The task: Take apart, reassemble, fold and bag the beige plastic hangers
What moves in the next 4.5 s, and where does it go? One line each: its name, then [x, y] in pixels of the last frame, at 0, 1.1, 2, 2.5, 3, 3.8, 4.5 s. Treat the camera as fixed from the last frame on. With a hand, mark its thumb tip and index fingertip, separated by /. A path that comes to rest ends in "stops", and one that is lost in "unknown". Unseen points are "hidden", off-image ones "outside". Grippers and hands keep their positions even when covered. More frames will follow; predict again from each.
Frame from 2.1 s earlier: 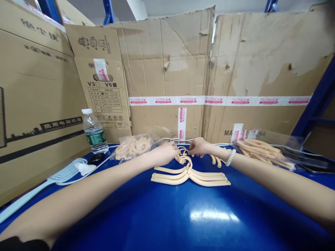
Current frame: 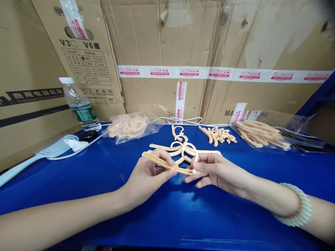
beige hanger arm: [166, 165] [168, 168] [166, 161] [164, 154] [160, 152] stops
beige hanger hook: [191, 150] [195, 152] [193, 152] [189, 149] [183, 145] [175, 146] [175, 147]
beige hanger arm: [206, 133] [206, 133] [206, 133] [206, 133] [204, 131] [192, 134] [186, 137]
left hand: [178, 170]/[171, 167] [181, 174]/[174, 173] [178, 166]/[170, 159] [185, 177]/[178, 169] [183, 168]/[179, 163] [183, 173]/[177, 164] [184, 174]/[177, 166]
right hand: [189, 164]/[192, 168] [190, 171]/[195, 171] [185, 174]/[191, 173] [199, 146]/[195, 145] [209, 142]/[204, 143] [205, 135]/[202, 135] [197, 155]/[197, 143]

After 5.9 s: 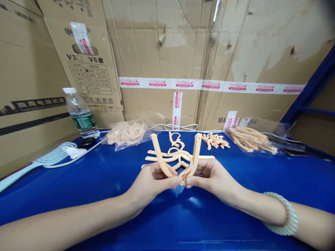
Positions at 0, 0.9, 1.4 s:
beige hanger arm: [161, 160] [150, 153] [158, 150]
beige hanger hook: [184, 157] [170, 140] [186, 135]
beige hanger arm: [195, 159] [202, 156] [204, 148]
left hand: [183, 181]/[177, 176] [175, 163]/[168, 161] [160, 150]/[156, 147]
right hand: [184, 185]/[183, 178] [198, 166]/[197, 159] [205, 153]/[203, 149]

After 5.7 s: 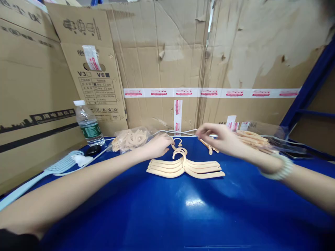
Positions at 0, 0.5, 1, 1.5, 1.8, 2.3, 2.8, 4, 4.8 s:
beige hanger arm: [173, 146] [173, 147] [171, 133] [176, 161] [175, 163] [169, 169] [172, 176] [167, 168] [161, 165]
beige hanger hook: [178, 142] [177, 142] [185, 132] [193, 144] [203, 152] [191, 157] [193, 157] [181, 165] [185, 159]
left hand: [168, 149]/[175, 148] [170, 146]/[174, 148] [170, 135]/[171, 140] [179, 165]/[179, 163] [179, 171]/[175, 160] [177, 172]/[173, 171] [181, 181]/[177, 180] [188, 187]/[182, 181] [184, 178]/[181, 174]
right hand: [194, 139]/[190, 136] [177, 146]/[179, 146] [188, 134]/[189, 133] [195, 156]/[198, 154] [193, 168]/[193, 166] [190, 175]/[189, 175] [191, 174]/[193, 176] [191, 171]/[190, 173] [208, 142]/[206, 144]

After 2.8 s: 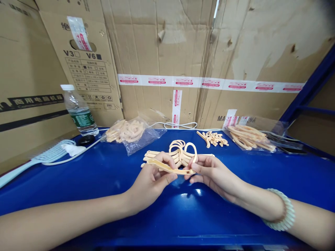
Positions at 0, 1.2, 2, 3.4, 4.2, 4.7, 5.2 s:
beige hanger arm: [167, 168] [163, 160] [156, 156] [159, 165] [156, 156] [157, 150] [165, 158]
beige hanger hook: [192, 149] [178, 156] [182, 151] hidden [171, 149] [182, 138] [178, 144]
beige hanger arm: [204, 138] [204, 138] [206, 136] [195, 156] [202, 156] [200, 159] [197, 159]
left hand: [177, 173]/[174, 172] [184, 179]/[179, 173] [180, 170]/[177, 166] [184, 182]/[182, 177] [181, 170]/[175, 166] [158, 152]/[158, 149] [149, 167]/[148, 171]
right hand: [188, 166]/[190, 168] [188, 163]/[186, 165] [207, 135]/[205, 137] [185, 173]/[183, 174] [191, 167]/[193, 161] [210, 160]/[212, 160] [209, 175]/[212, 174]

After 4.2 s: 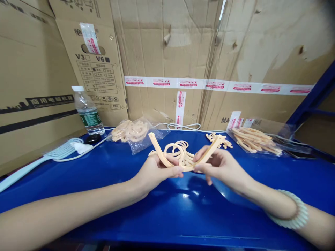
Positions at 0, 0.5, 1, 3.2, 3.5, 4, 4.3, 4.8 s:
beige hanger arm: [161, 155] [162, 149] [169, 157] [169, 150] [169, 150] [169, 150] [169, 150] [170, 146]
beige hanger hook: [175, 149] [186, 139] [182, 144] [181, 138] stops
beige hanger arm: [206, 155] [204, 160] [200, 159] [202, 152] [202, 152] [202, 152] [202, 152] [196, 150]
left hand: [184, 169]/[179, 165] [162, 152]/[162, 148] [153, 166]/[152, 170] [165, 157]/[158, 162] [165, 158]/[159, 162] [164, 160]/[159, 163] [166, 160]/[166, 158] [173, 170]/[176, 150]
right hand: [195, 167]/[196, 161] [213, 161]/[215, 161] [212, 176]/[215, 175] unknown

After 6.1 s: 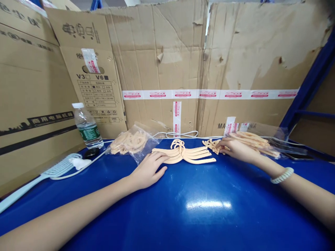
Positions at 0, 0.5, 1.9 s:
left hand: [165, 167]/[171, 159] [166, 166]/[171, 167] [164, 164]/[169, 162]
right hand: [220, 149]/[216, 150] [218, 147]/[215, 147] [215, 157]/[217, 157]

